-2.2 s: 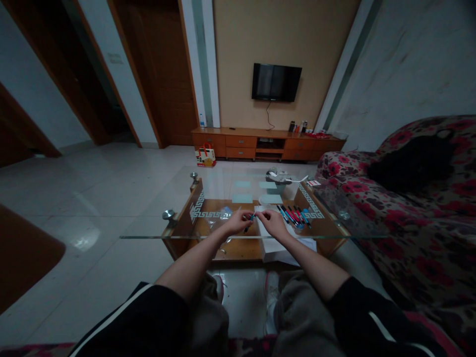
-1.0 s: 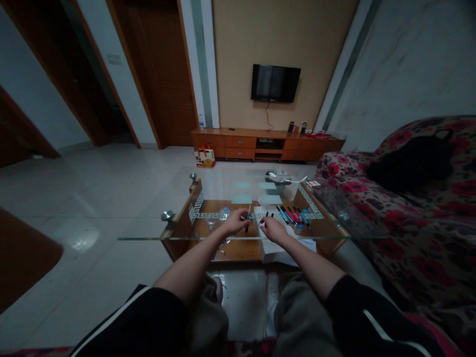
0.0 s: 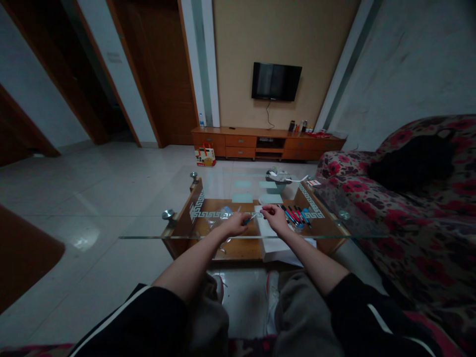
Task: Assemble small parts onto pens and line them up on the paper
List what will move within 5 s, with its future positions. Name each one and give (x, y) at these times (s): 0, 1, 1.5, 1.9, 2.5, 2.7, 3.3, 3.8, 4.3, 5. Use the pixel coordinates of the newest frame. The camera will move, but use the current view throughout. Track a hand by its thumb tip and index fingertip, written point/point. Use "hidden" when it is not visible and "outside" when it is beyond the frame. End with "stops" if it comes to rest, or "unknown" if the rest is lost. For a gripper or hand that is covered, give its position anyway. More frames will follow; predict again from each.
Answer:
small black pen sleeve: (268, 213) (268, 213) (268, 213) (268, 213) (268, 213) (267, 212) (265, 208) (264, 209) (263, 208) (255, 215)
left hand: (247, 227)/(249, 226) (250, 227)/(258, 212) (251, 225)/(256, 208) (251, 222)/(253, 206) (249, 222)/(251, 210) (248, 222)/(249, 210) (248, 223)/(251, 210) (248, 225)/(254, 218) stops
right hand: (261, 211)/(262, 209) (257, 213)/(260, 208) (259, 211)/(260, 203) (279, 206)/(278, 201) (273, 217)/(270, 207) (267, 220)/(264, 208) (268, 211)/(265, 201) (265, 206)/(265, 201) (265, 206)/(265, 202) (259, 214)/(257, 212)

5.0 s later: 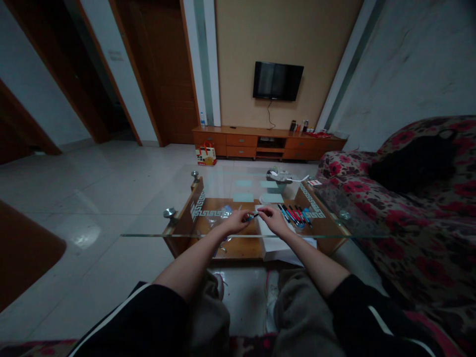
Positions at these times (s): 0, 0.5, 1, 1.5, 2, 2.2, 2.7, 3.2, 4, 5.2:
right hand: (260, 213)/(258, 211) (258, 216)/(257, 214) (259, 213)/(261, 224) (261, 214)/(261, 220) (259, 216)/(260, 220) (259, 217)/(259, 219) (258, 218)/(259, 220) (257, 219)/(259, 223) (256, 216)/(258, 220) (275, 219)/(270, 213)

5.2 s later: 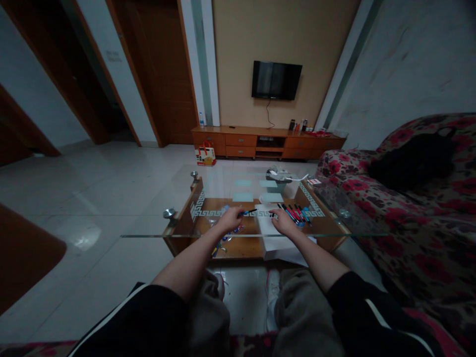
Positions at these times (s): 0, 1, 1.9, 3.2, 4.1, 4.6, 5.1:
small black pen sleeve: (272, 215) (265, 208) (261, 209) (255, 215) hidden hidden hidden
left hand: (241, 217)/(246, 215) (241, 218)/(246, 217) (243, 219)/(246, 218) (248, 220)/(256, 215) (249, 218)/(252, 217) stops
right hand: (274, 219)/(270, 212) (269, 207)/(267, 204) (266, 209)/(264, 207) (257, 216)/(256, 219) (273, 218)/(269, 214) stops

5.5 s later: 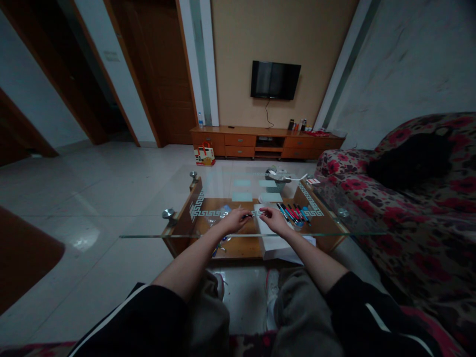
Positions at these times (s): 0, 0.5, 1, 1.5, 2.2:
right hand: (260, 216)/(259, 213) (256, 218)/(256, 215) (255, 219)/(254, 218) (255, 215)/(257, 224) (257, 215)/(257, 223)

